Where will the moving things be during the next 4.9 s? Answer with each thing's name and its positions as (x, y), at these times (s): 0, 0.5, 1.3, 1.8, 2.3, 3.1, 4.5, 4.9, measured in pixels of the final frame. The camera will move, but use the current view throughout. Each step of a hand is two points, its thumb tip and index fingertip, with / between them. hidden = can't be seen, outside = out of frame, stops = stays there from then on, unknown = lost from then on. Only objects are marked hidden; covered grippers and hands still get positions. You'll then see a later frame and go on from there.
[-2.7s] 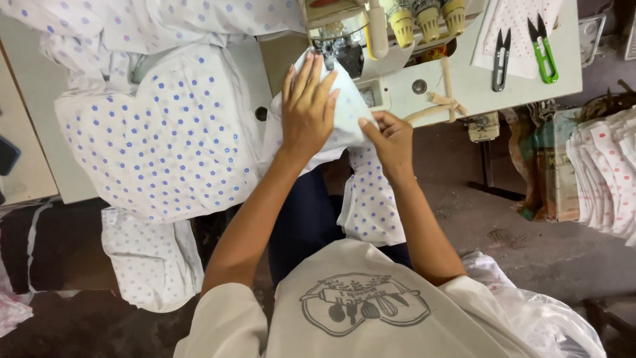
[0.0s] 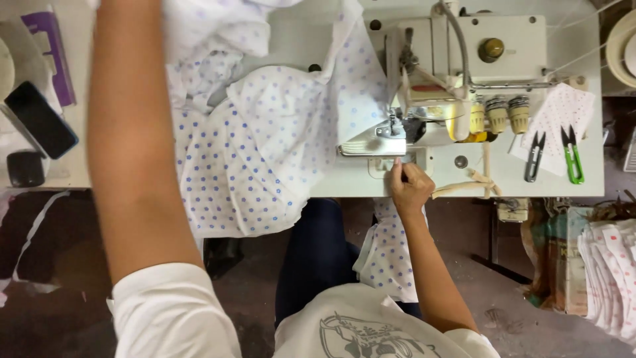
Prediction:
white fabric piece with blue dots: (353, 80) (337, 74) (359, 134) stops
bunch of blue-dotted white fabric: (209, 30) (169, 45) (168, 81) stops
white fabric piece with blue dots: (243, 159) (243, 159) (243, 159) (206, 198) (248, 248) hidden (299, 210) (299, 210)
white fabric piece with blue dots: (388, 259) (388, 259) (388, 259) (388, 259) (388, 259) (388, 259) (468, 288) (367, 256)
left hand: (283, 29)/outside (232, 35)/outside (296, 149)/(282, 126) (266, 144)/(265, 148) (310, 149)/(312, 155) unknown
right hand: (398, 159)/(400, 178) (399, 161)/(402, 185) (391, 164)/(396, 185) (268, 206)/(284, 172) (310, 245)/(317, 256) (404, 240)/(400, 236) (452, 334)/(443, 322) (396, 269)/(390, 268)

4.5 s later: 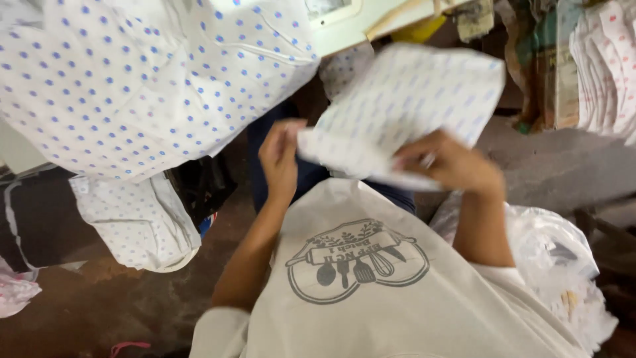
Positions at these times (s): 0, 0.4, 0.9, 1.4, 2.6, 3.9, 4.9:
white fabric piece with blue dots: (179, 89) (179, 89) (230, 75) (245, 125) (260, 28) (190, 3) outside
white fabric piece with blue dots: (407, 114) (261, 113) (248, 58) (228, 147) (261, 25) (190, 1) outside
left hand: (290, 125)/(299, 121) outside outside (76, 58)/(58, 58) outside outside outside/(227, 27)
right hand: (401, 172)/(389, 163) (315, 120)/(311, 123) (289, 58)/(306, 67) (329, 116)/(329, 108) (314, 44)/(326, 11) (296, 39)/(297, 42) (326, 31)/(329, 58)

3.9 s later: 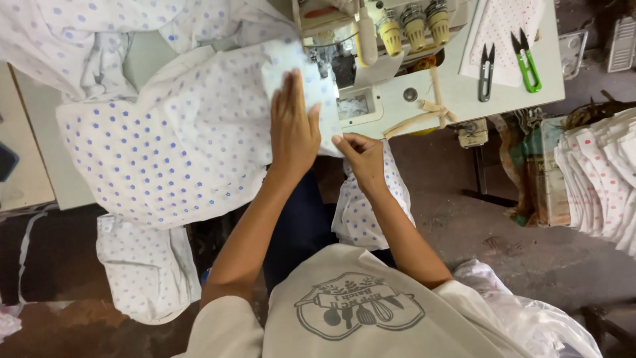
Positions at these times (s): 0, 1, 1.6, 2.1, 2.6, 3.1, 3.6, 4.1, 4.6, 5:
white fabric piece with blue dots: (258, 104) (243, 56) (246, 22) stops
white fabric piece with blue dots: (260, 104) (246, 55) (249, 22) stops
white fabric piece with blue dots: (149, 159) (149, 159) (147, 158) (147, 187) (232, 163) (250, 173) stops
white fabric piece with blue dots: (366, 209) (366, 209) (366, 209) (366, 209) (366, 209) (366, 209) (366, 209) (383, 204) (414, 218) (303, 182)
left hand: (318, 102)/(298, 71) (247, 95)/(277, 118) (197, 74)/(195, 90) (105, 76)/(82, 94) (305, 91)/(297, 63) (325, 163)/(324, 164) (354, 213)/(351, 215) (385, 173)/(381, 170) (311, 206)/(312, 209) (319, 73)/(303, 77)
right hand: (334, 136)/(333, 138) (359, 135)/(359, 154) (319, 157)/(324, 173) (197, 176)/(217, 180) (337, 165)/(340, 173) (384, 170)/(381, 168) (393, 197)/(391, 195) (404, 211)/(407, 206) (392, 263)/(382, 258) (345, 157)/(344, 158)

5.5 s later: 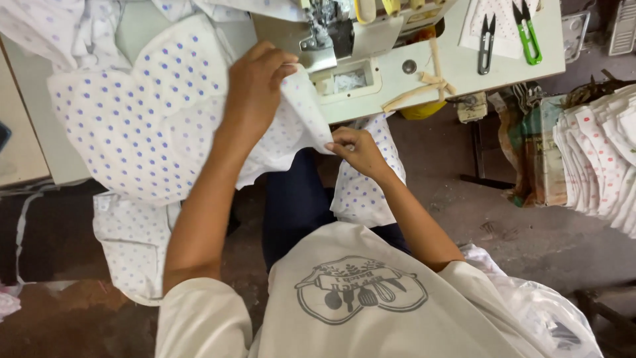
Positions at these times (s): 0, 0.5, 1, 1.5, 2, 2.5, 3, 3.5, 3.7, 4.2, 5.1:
white fabric piece with blue dots: (273, 129) (268, 170) (245, 199) (293, 91) (309, 86) (295, 77) (250, 59) (224, 39) (248, 26) outside outside
white fabric piece with blue dots: (283, 124) (271, 184) (252, 199) (298, 92) (312, 88) (296, 78) (252, 60) (226, 40) (252, 26) outside outside
left hand: (290, 61)/(294, 64) (185, 139)/(183, 141) (174, 165)/(178, 166) (293, 36)/(278, 33) (331, 60)/(324, 34) (273, 107)/(246, 80) (301, 44)/(283, 10) outside (240, 5)/(216, 1) outside/(166, 3) (130, 86)/(132, 90)
right hand: (327, 145)/(327, 145) (365, 168)/(372, 164) (368, 210)/(376, 206) (343, 116)/(357, 94) (354, 87)/(354, 86) (325, 79)/(325, 80) (329, 100)/(327, 104) (325, 59)/(342, 89) (341, 73)/(352, 100) (338, 123)/(350, 147) (206, 152)/(207, 151)

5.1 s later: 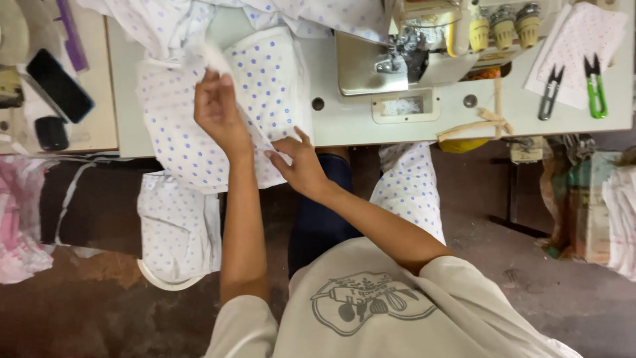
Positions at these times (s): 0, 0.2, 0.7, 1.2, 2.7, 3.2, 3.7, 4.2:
white fabric piece with blue dots: (219, 114) (238, 115) (289, 139) (278, 139) (278, 139) (341, 136) (364, 163) (342, 176)
white fabric piece with blue dots: (409, 194) (409, 194) (409, 194) (409, 194) (349, 142) (356, 136) (365, 183) (344, 181)
left hand: (229, 80)/(230, 85) (320, 61)/(321, 57) (395, 79)/(379, 45) (368, 224)/(376, 218) (378, 57)/(371, 47) (372, 86)/(373, 86) (285, 133)/(284, 132) (264, 101)/(269, 102)
right hand: (273, 150)/(274, 149) (322, 152)/(326, 160) (400, 152)/(399, 159) (438, 193)/(433, 190) (401, 133)/(398, 129) (399, 164)/(398, 160) (445, 198)/(452, 194) (425, 225)/(444, 222)

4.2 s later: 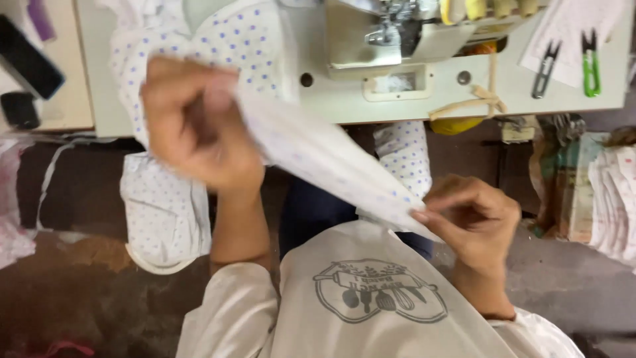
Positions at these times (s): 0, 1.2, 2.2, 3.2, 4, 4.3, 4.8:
white fabric piece with blue dots: (328, 159) (351, 81) (289, 30) outside stops
white fabric piece with blue dots: (328, 164) (357, 80) (291, 30) outside stops
white fabric piece with blue dots: (219, 55) (219, 55) (219, 55) (219, 55) (209, 93) (210, 109) (219, 119)
left hand: (233, 74)/(240, 76) (347, 19)/outside outside outside (171, 56)/(184, 71) (216, 115)/(219, 120) (192, 109)/(185, 105)
right hand: (412, 210)/(431, 206) (384, 95)/(384, 104) (384, 61)/(384, 81) (381, 134)/(383, 154) (255, 122)/(254, 120) (285, 136)/(282, 130) (292, 148)/(285, 142)

